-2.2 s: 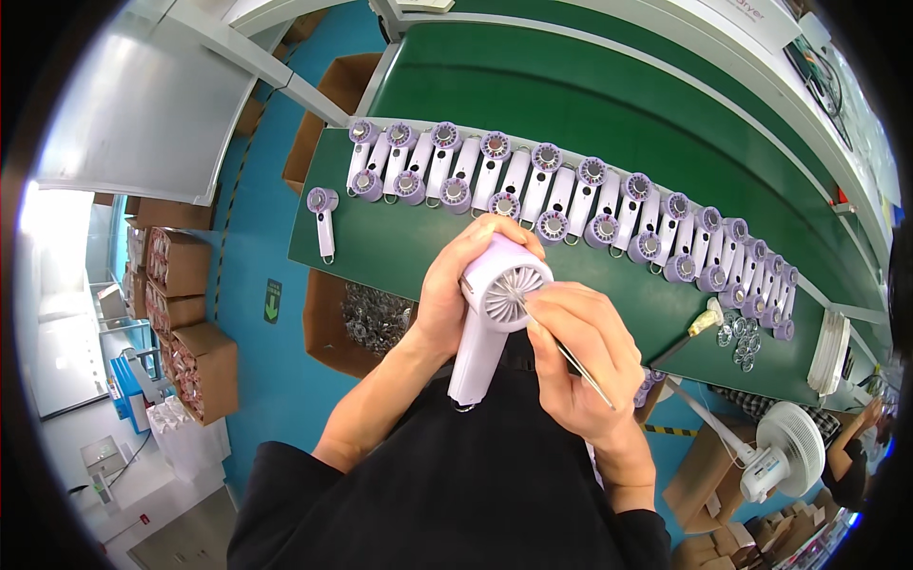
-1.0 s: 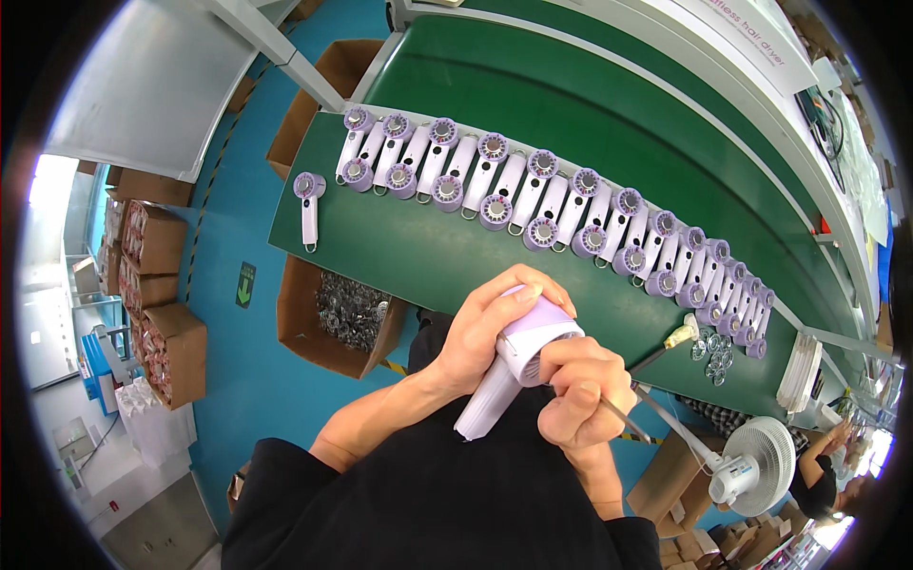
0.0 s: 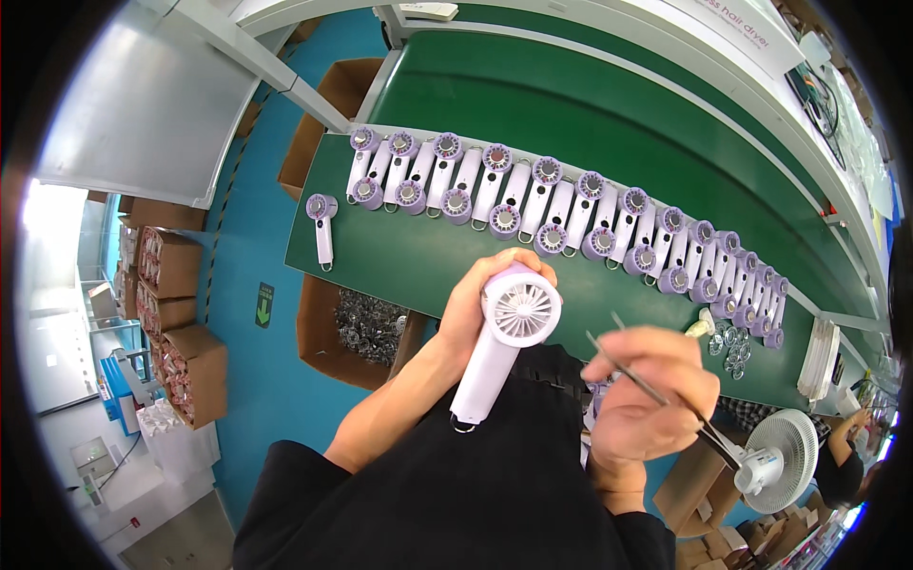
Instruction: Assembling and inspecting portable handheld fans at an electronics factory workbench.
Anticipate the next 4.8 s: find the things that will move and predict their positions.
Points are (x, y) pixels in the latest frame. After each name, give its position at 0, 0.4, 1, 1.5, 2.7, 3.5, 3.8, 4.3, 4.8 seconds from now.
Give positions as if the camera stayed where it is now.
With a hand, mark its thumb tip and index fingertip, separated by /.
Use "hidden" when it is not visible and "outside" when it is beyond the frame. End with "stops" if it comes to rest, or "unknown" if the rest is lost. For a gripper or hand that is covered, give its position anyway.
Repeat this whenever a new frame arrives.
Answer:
lilac handheld fan: (504, 336) (517, 326) (532, 321) (538, 310) (550, 317) (524, 303) (549, 297) (563, 313) (418, 371)
metal tweezers: (659, 392) (638, 344) (616, 332) (588, 354) (591, 352) (632, 326) (653, 296) stops
left hand: (504, 250)/(535, 269) (492, 233)/(526, 257) (477, 228)/(518, 240) (471, 239)/(505, 239) (502, 263)/(521, 266) (477, 218)/(509, 234) (488, 215)/(522, 232) (587, 317)/(589, 247) (487, 492)/(510, 373)
right hand: (684, 430)/(640, 356) (653, 361)/(630, 291) (588, 323)/(608, 292) (554, 319)/(571, 299) (560, 335)/(569, 318) (635, 315)/(629, 321) (620, 298)/(618, 292) (533, 328)/(529, 312) (478, 455)/(481, 380)

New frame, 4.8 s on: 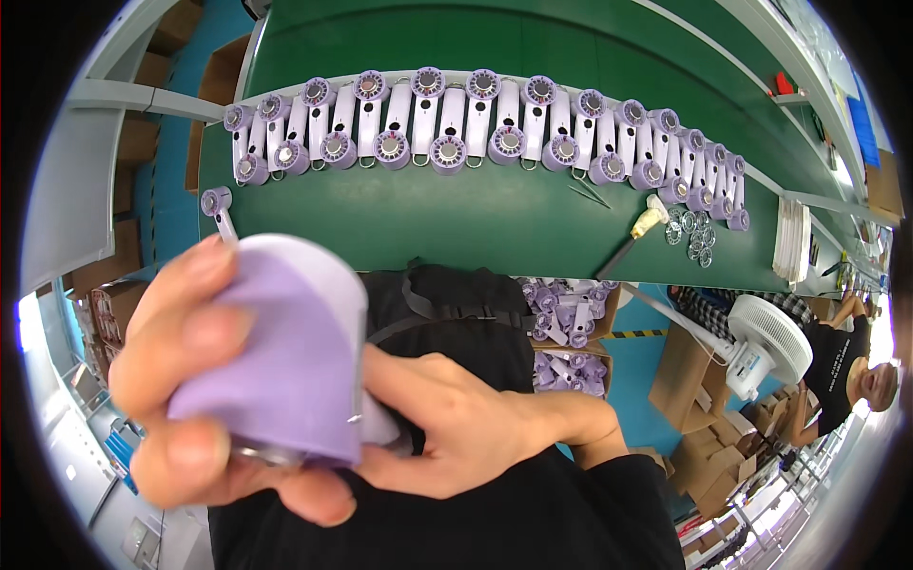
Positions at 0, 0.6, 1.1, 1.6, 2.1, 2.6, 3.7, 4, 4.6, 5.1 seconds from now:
lilac handheld fan: (285, 363) (373, 310) (426, 265) (434, 247) (523, 215) (538, 225) (517, 222) stops
lilac handheld fan: (255, 151) (255, 151) (255, 151) (255, 151) (255, 151) (255, 151) (254, 168) (278, 174) (324, 192) (368, 211)
left hand: (310, 530)/(172, 423) (395, 292)/(359, 217) (446, 253)/(423, 181) (453, 237)/(426, 169) (442, 241)/(428, 198) (383, 251)/(369, 219) (255, 236)/(233, 230) (237, 223)/(214, 219) (237, 205)/(224, 202) (240, 204)/(226, 203)
right hand: (350, 457)/(315, 371) (363, 367)/(351, 319) (420, 283)/(406, 283) (431, 268)/(419, 265) (509, 224)/(528, 217) (544, 206)/(572, 189) (251, 150)/(233, 153) (282, 175)/(255, 155) unknown

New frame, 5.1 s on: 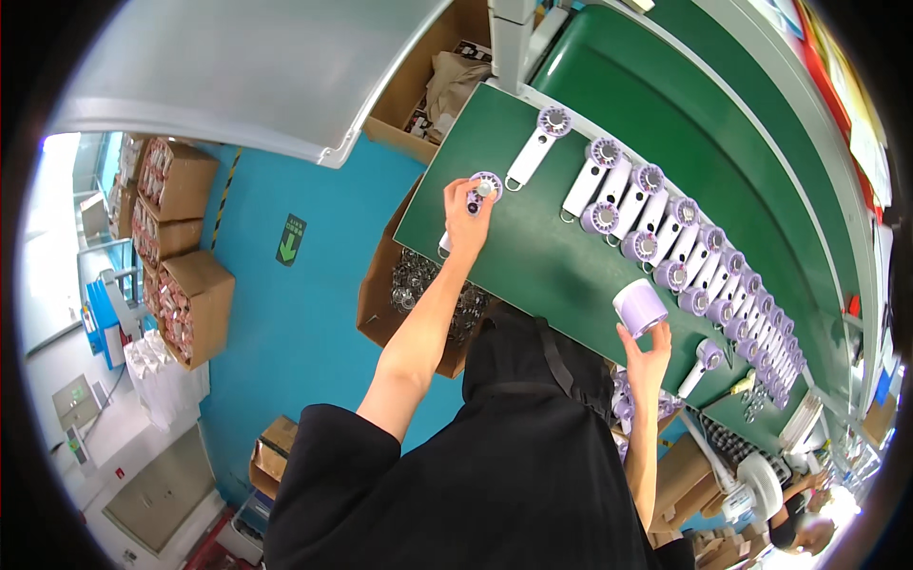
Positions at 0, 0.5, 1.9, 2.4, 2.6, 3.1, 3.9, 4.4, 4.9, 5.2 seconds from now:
lilac handheld fan: (642, 311) (680, 348) (633, 332) (635, 338) (636, 337) (635, 337) (635, 341) (581, 281) (541, 252) (542, 248)
lilac handheld fan: (542, 141) (536, 136) (578, 311) (580, 314) (578, 314) (577, 312) (577, 314) (514, 237) (497, 222) (501, 228)
left hand: (494, 195)/(477, 181) (543, 153)/(520, 131) (581, 321)/(587, 294) (584, 322)/(590, 295) (584, 321)/(590, 294) (580, 320)/(588, 294) (580, 322)/(587, 295) (528, 245)/(507, 235) (508, 229)/(486, 211) (500, 229)/(486, 211)
right hand: (625, 329)/(645, 316) (660, 345)/(664, 340) (619, 334)/(613, 317) (620, 338)/(613, 319) (621, 336)/(614, 317) (620, 334)/(612, 317) (618, 336)/(610, 318) (563, 275)/(566, 273) (517, 251)/(542, 247) (547, 251)/(552, 253)

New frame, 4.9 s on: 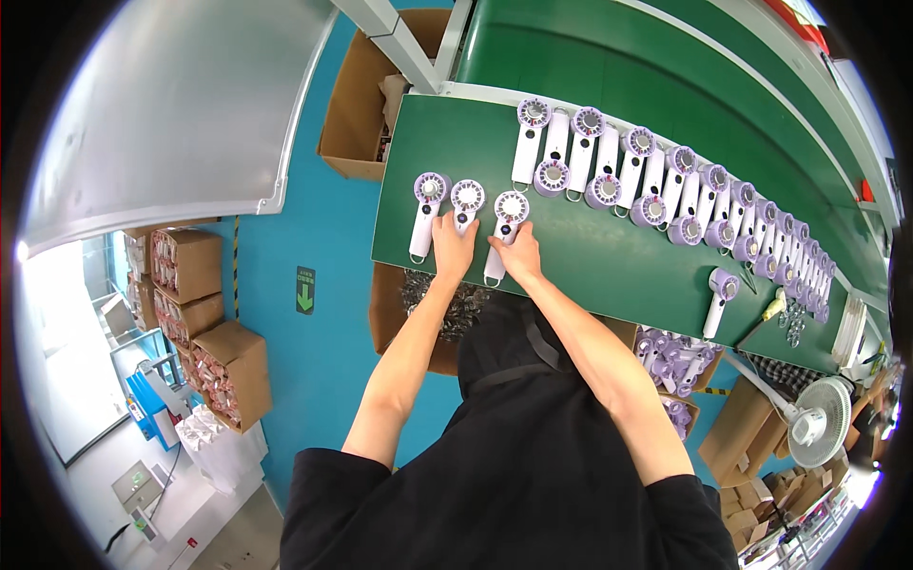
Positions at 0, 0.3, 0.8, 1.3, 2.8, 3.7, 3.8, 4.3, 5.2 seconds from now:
lilac handheld fan: (529, 135) (529, 135) (524, 143) (457, 109) (562, 280) (558, 282) (558, 283) (561, 284) (545, 241)
lilac handheld fan: (555, 157) (555, 157) (550, 163) (536, 154) (615, 304) (611, 304) (612, 305) (614, 306) (586, 260)
left hand: (476, 222)/(451, 211) (462, 223)/(445, 211) (529, 152)/(509, 142) (465, 121)/(458, 117) (559, 289)/(559, 257) (554, 289)/(555, 254) (554, 290)/(556, 255) (555, 291)/(555, 257) (556, 244)/(539, 237)
right hand: (490, 239)/(516, 228) (515, 230)/(524, 230) (546, 169)/(543, 167) (536, 159)/(534, 150) (600, 306)/(589, 285) (597, 305)/(585, 282) (597, 306)/(585, 283) (596, 305)/(586, 284) (567, 257)/(578, 255)

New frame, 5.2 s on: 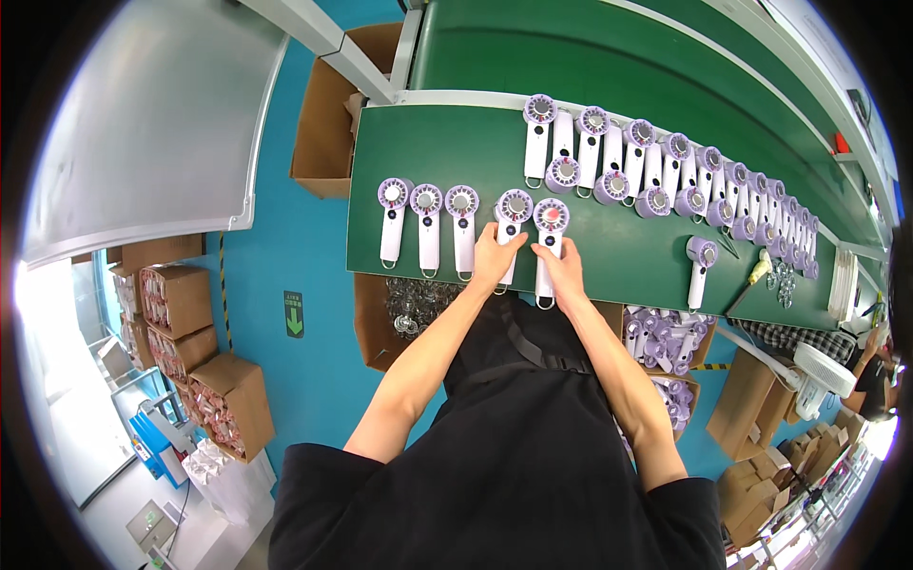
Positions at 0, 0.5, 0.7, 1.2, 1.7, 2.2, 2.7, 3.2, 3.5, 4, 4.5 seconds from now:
lilac handheld fan: (549, 242) (527, 233) (537, 223) stops
lilac handheld fan: (538, 134) (538, 134) (538, 134) (521, 143) (462, 123) (523, 240) (521, 246) (509, 256) (502, 258) (501, 253) (510, 255)
lilac handheld fan: (562, 154) (562, 154) (562, 154) (545, 167) (543, 156) (587, 245) (578, 256) (569, 262) (564, 262) (566, 260) (579, 261)
left hand: (524, 234)/(507, 230) (501, 238)/(479, 222) (484, 231)/(469, 218) (529, 152)/(506, 141) (471, 127)/(464, 126) (529, 248)/(525, 236) (526, 253)/(525, 240) (514, 262)/(513, 246) (509, 264)/(507, 247) (506, 261)/(504, 239) (516, 262)/(514, 246)
right hand: (536, 244)/(547, 242) (513, 242)/(535, 236) (558, 206)/(566, 214) (543, 168)/(538, 163) (558, 167)/(555, 135) (585, 250)/(569, 241) (575, 261)/(560, 246) (562, 270)/(549, 254) (558, 270)/(544, 254) (560, 268)/(546, 251) (572, 269)/(561, 249)

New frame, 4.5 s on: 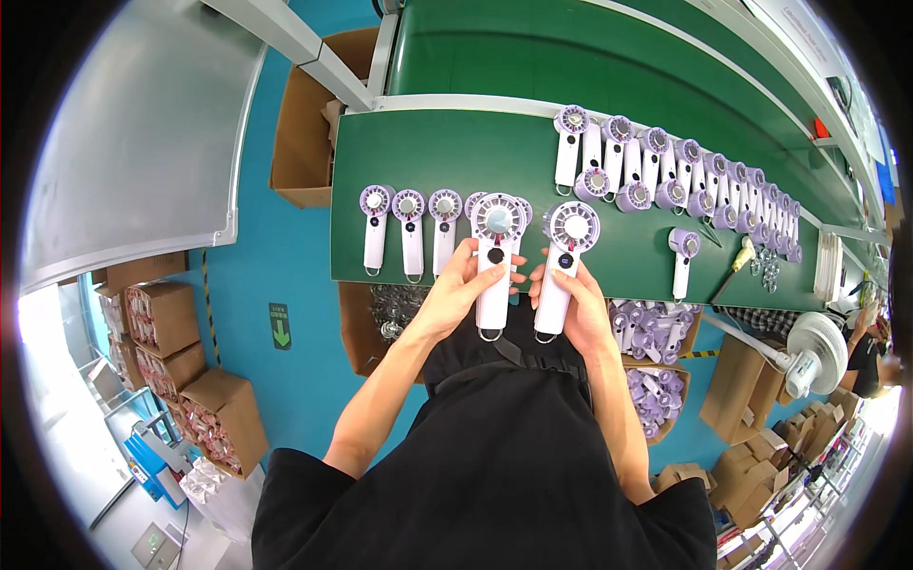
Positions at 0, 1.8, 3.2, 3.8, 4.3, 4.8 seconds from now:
lilac handheld fan: (683, 258) (683, 258) (683, 258) (691, 256) (673, 265) (372, 257)
lilac handheld fan: (495, 258) (487, 258) (538, 241) (512, 244) (502, 259) (482, 290)
lilac handheld fan: (564, 261) hidden (699, 287) (689, 259) (686, 252) (503, 115)
left hand: (501, 265)/(498, 249) (493, 265)/(491, 248) (550, 243)/(544, 235) (534, 255)/(510, 240) (610, 255)/(618, 229) (356, 542)/(347, 523)

